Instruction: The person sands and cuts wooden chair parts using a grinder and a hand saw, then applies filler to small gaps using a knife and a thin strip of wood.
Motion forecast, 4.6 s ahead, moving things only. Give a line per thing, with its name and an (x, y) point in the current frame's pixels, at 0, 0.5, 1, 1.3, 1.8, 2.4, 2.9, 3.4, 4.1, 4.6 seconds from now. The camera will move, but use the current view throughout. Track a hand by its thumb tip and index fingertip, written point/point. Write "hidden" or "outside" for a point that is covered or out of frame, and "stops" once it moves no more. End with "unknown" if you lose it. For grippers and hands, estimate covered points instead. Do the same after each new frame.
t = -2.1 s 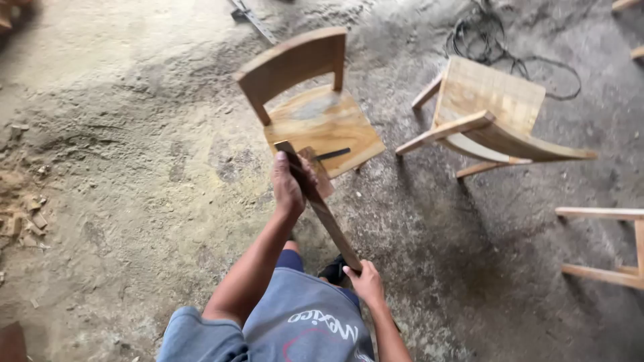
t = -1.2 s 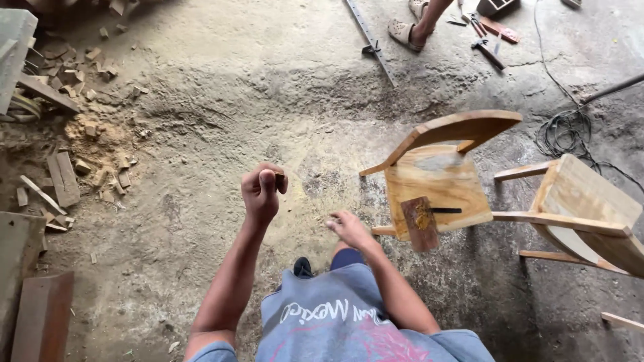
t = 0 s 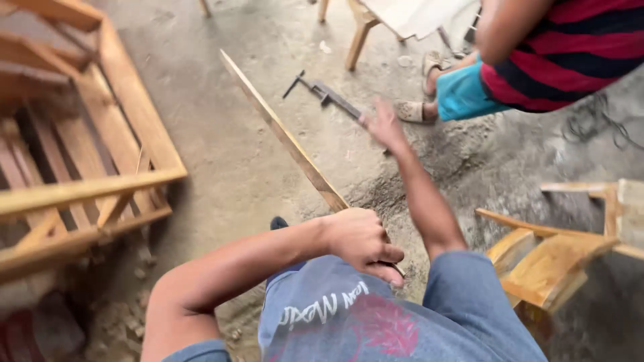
long thin wooden strip: (298, 154) outside outside outside outside outside outside outside outside outside
left hand: (394, 284)/(375, 257) (278, 56)/(271, 48) outside outside outside outside outside outside outside outside
right hand: (362, 120)/(373, 99) outside outside outside outside (462, 17)/(446, 15) unknown

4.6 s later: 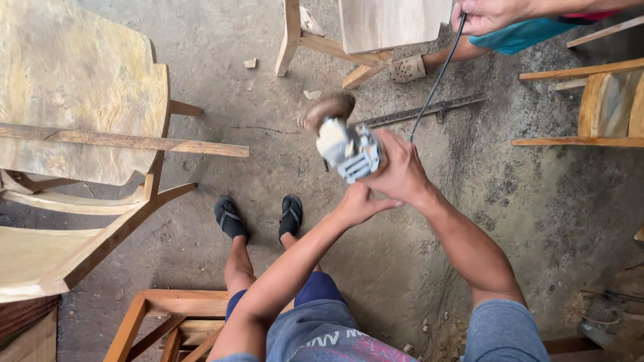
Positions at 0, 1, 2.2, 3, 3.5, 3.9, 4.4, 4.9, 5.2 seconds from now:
long thin wooden strip: (80, 138) (80, 138) (47, 132) (110, 145) (110, 145) (100, 144) (112, 141) stops
orange angle grinder: (360, 153) hidden outside (225, 28) (253, 42) (248, 69) (232, 83) (234, 84) (228, 86)
left hand: (395, 202)/(388, 165) outside (135, 101)/(132, 78) (231, 102)/(237, 91) (201, 92)/(189, 64) (149, 86)/(152, 71) (154, 91)/(150, 70) stops
right hand: (358, 169)/(368, 135) outside (206, 28)/(209, 17) (206, 43)/(208, 43) (243, 65)/(247, 57) (240, 92)/(245, 76) (224, 103)/(231, 84) stops

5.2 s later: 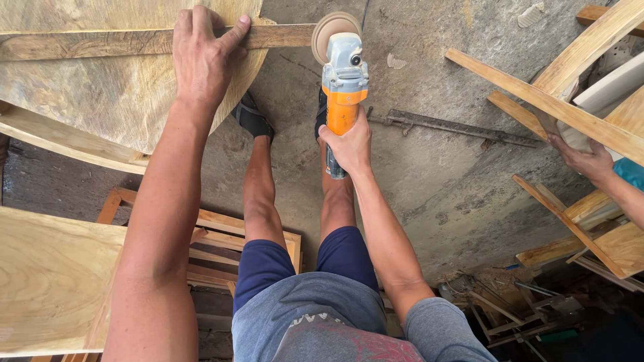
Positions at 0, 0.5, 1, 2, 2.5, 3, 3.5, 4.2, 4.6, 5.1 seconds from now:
long thin wooden strip: (126, 42) (128, 43) (130, 60) (132, 40) (131, 40) (133, 42) stops
orange angle grinder: (343, 101) (343, 101) (385, 121) (348, 90) (348, 93) (355, 95) (357, 97) (353, 92) (346, 86) (356, 84)
left hand: (237, 51)/(246, 24) (236, 51)/(245, 23) (252, 58)/(249, 48) (231, 33)/(246, 21) (234, 31)/(247, 22) (228, 32)/(246, 20) (231, 27)/(245, 17) (235, 30)/(246, 20) (233, 29)/(246, 19) (233, 32)/(241, 19)
right hand: (324, 127)/(343, 103) (323, 127)/(344, 102) (355, 141)/(375, 120) (327, 115)/(347, 90) (327, 117)/(348, 92) (332, 117)/(352, 92) (334, 118)/(355, 94) (332, 116)/(353, 95) (327, 113)/(348, 92) (334, 112)/(356, 89)

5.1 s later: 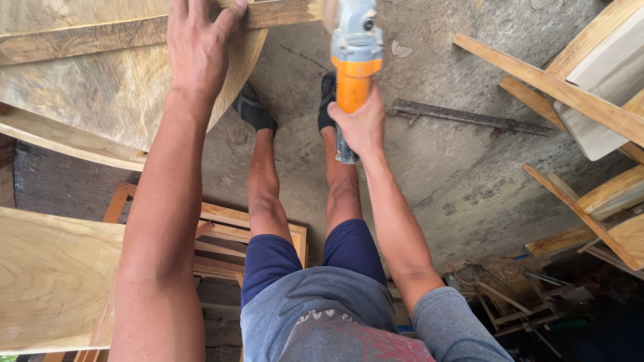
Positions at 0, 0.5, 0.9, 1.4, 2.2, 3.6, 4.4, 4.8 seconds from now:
long thin wooden strip: (129, 33) (132, 57) (132, 54) (127, 36) (126, 35) (133, 33) (138, 45) (132, 40)
orange angle grinder: (355, 77) (405, 111) (392, 110) (356, 80) (351, 73) (366, 85) (400, 108) (357, 90)
left hand: (225, 26)/(233, 12) (237, 52)/(230, 51) (224, 38)/(229, 31) (216, 28)/(230, 11) (220, 26)/(232, 11) (219, 27)/(232, 10) (227, 43)/(233, 28) (220, 40)/(231, 19)
right hand: (333, 107)/(355, 82) (375, 130)/(395, 111) (364, 132)/(386, 108) (335, 108)/(355, 80) (331, 102)/(352, 78) (343, 111)/(361, 83) (371, 129)/(390, 108) (339, 117)/(358, 89)

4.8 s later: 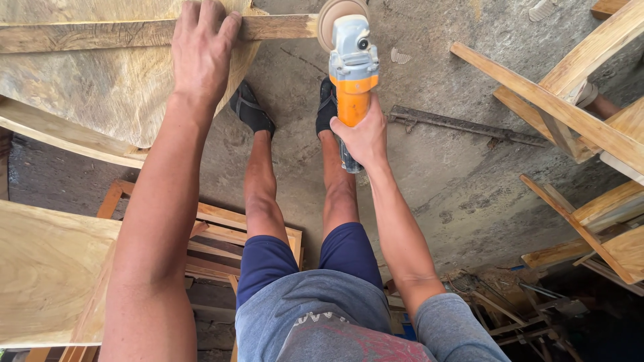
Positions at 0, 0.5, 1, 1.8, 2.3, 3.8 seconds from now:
long thin wooden strip: (129, 34) (125, 34) (129, 46) (133, 25) (122, 24) (128, 62)
orange angle grinder: (353, 93) (357, 96) (389, 107) (365, 93) (353, 78) (465, 126)
left hand: (218, 38)/(230, 18) (217, 38)/(229, 17) (223, 47)/(230, 37) (214, 22)/(224, 10) (213, 21)/(223, 5) (292, 96)/(299, 57)
right hand: (334, 119)/(355, 92) (337, 120)/(358, 95) (360, 128)/(375, 111) (341, 118)/(363, 90) (331, 106)/(351, 80) (415, 138)/(420, 128)

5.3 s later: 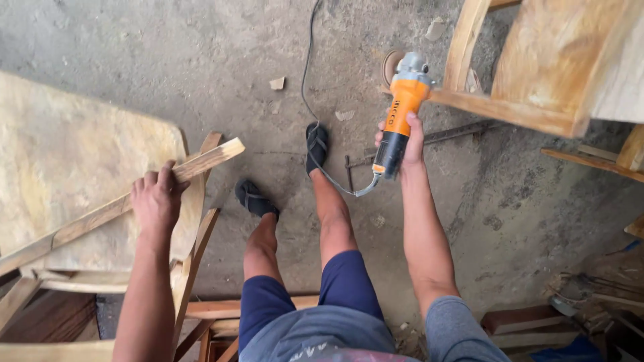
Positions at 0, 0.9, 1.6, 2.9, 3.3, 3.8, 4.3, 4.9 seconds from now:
long thin wooden strip: (101, 215) (172, 194) (177, 288) outside outside outside outside outside
orange angle grinder: (404, 109) (359, 32) (357, 25) (357, 25) (357, 25) hidden hidden hidden
left hand: (186, 184)/(172, 163) (172, 193)/(164, 180) (280, 252)/(275, 227) outside outside outside outside outside
right hand: (411, 116)/(390, 111) (353, 55)/(364, 29) (364, 239)/(358, 225) outside outside outside outside outside

